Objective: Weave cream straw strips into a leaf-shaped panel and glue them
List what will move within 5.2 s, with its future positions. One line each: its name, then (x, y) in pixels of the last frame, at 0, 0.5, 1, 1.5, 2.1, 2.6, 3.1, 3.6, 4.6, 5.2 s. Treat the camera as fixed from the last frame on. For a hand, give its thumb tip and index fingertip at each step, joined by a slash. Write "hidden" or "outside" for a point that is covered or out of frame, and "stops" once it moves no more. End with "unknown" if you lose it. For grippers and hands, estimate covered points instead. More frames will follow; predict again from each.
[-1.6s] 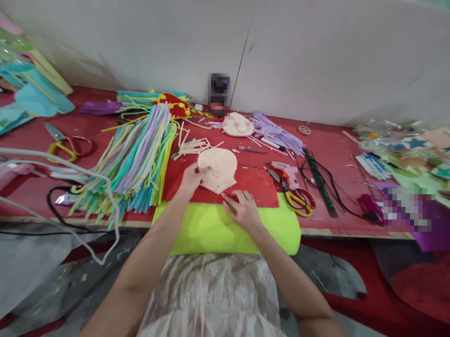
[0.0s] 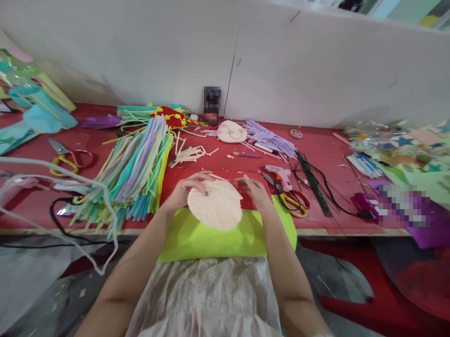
cream woven leaf-shaped panel: (215, 203) (216, 203) (223, 188) (220, 180) (208, 157) (226, 183) (222, 184) (224, 184) (221, 186) (221, 186)
pink hot glue gun: (281, 174) (281, 174) (281, 174) (281, 174) (281, 174) (279, 172) (280, 173) (288, 166) (246, 165) (230, 172)
left hand: (208, 197)/(205, 195) (214, 191)/(212, 193) (210, 181)/(213, 178) (212, 171)/(211, 168) (194, 151)/(192, 147) (220, 172)/(220, 170) (221, 171)/(222, 166) (226, 204)/(227, 187) (235, 226)/(228, 204) (235, 225)/(227, 205)
right hand: (245, 177)/(236, 182) (227, 185)/(222, 173) (232, 182)/(232, 166) (246, 172)/(237, 171) (255, 169)/(250, 174) (286, 172)/(286, 171) (281, 175)/(288, 178) (289, 172)/(291, 175) (249, 172)/(251, 170) (234, 178)/(237, 174)

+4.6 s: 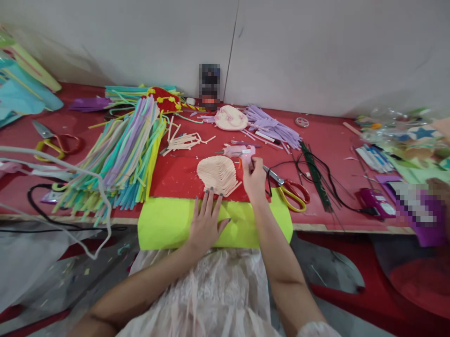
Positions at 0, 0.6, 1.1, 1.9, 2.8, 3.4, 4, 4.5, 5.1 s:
pink hot glue gun: (243, 154) (225, 161) (225, 162) (225, 161) (225, 161) (229, 159) (261, 164) (258, 171) (257, 177)
left hand: (228, 218)/(222, 195) (228, 217)/(221, 196) (228, 217)/(221, 196) (227, 220)/(221, 196) (227, 220)/(222, 197) (224, 219)/(221, 197) (209, 190)/(216, 184) (206, 187)/(211, 187) (206, 192)/(215, 184)
right hand: (245, 162)/(248, 160) (230, 168)/(233, 163) (229, 167)/(233, 163) (229, 167)/(233, 163) (229, 168)/(232, 163) (233, 167)/(237, 161) (264, 173)/(267, 169) (262, 179)/(265, 175) (260, 185)/(265, 180)

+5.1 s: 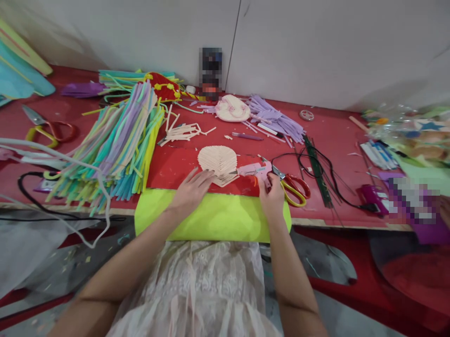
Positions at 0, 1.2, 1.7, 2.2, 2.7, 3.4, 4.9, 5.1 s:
pink hot glue gun: (257, 170) (259, 175) (252, 177) (250, 177) (251, 177) (252, 177) (260, 176) (261, 175)
left hand: (204, 184)/(214, 177) (227, 202)/(225, 185) stops
right hand: (260, 179)/(265, 174) (254, 186)/(269, 178) (251, 190)/(262, 180) (250, 189)/(260, 180) (251, 189)/(260, 180) (253, 189)/(262, 181) (260, 189)/(270, 180) (261, 188)/(271, 180)

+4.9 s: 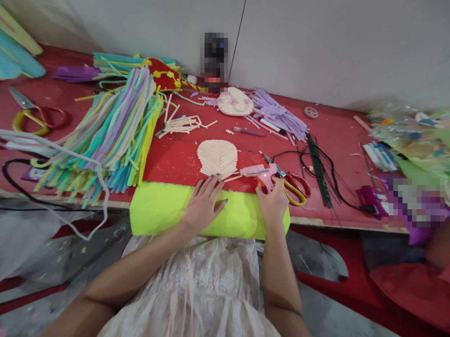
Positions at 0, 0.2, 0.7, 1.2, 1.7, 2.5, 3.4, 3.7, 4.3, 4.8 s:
pink hot glue gun: (261, 172) (263, 172) (282, 156) (275, 147) stops
left hand: (225, 200)/(224, 182) (225, 200)/(224, 182) (225, 201)/(225, 183) (225, 200)/(225, 184) (221, 178)/(223, 180) stops
right hand: (260, 186)/(270, 178) (261, 185)/(272, 178) (276, 165)/(288, 165) (274, 148)/(286, 151) (244, 169)/(244, 168) (240, 172)/(240, 172) (239, 170)/(239, 171) (239, 168)/(240, 165) (234, 170)/(235, 171) (235, 184)/(230, 171)

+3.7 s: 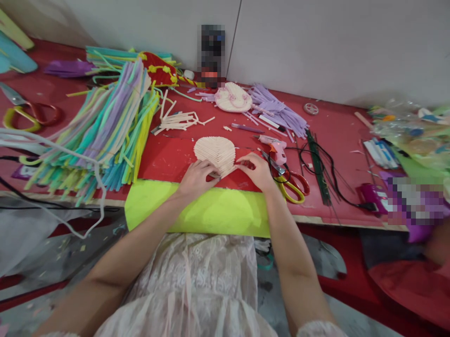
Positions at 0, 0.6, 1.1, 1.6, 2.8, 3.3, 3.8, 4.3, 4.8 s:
right hand: (237, 165)/(237, 162) (232, 168)/(232, 168) (232, 182)/(227, 168) (228, 190)/(229, 167) (226, 193)/(224, 177) (226, 192)/(224, 177) (231, 189)/(227, 176) stops

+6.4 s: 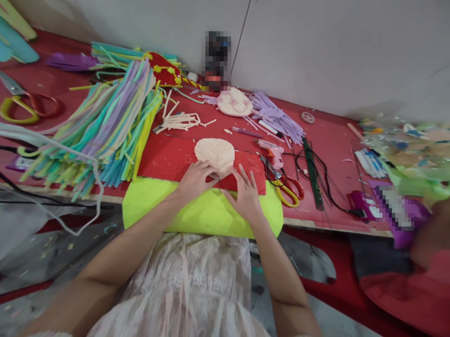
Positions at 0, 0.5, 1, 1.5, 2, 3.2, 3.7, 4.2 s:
left hand: (219, 179)/(219, 176) (219, 179)/(219, 176) (219, 179)/(219, 176) (219, 179)/(220, 176) (219, 179)/(219, 176) (212, 178)/(220, 177) (186, 162)/(193, 154) (191, 164)/(197, 156)
right hand: (225, 190)/(231, 169) (226, 195)/(229, 175) (225, 195)/(228, 177) (225, 194)/(226, 178) (226, 195)/(223, 180) (224, 196)/(220, 181) (242, 178)/(241, 165) (242, 167)/(236, 159)

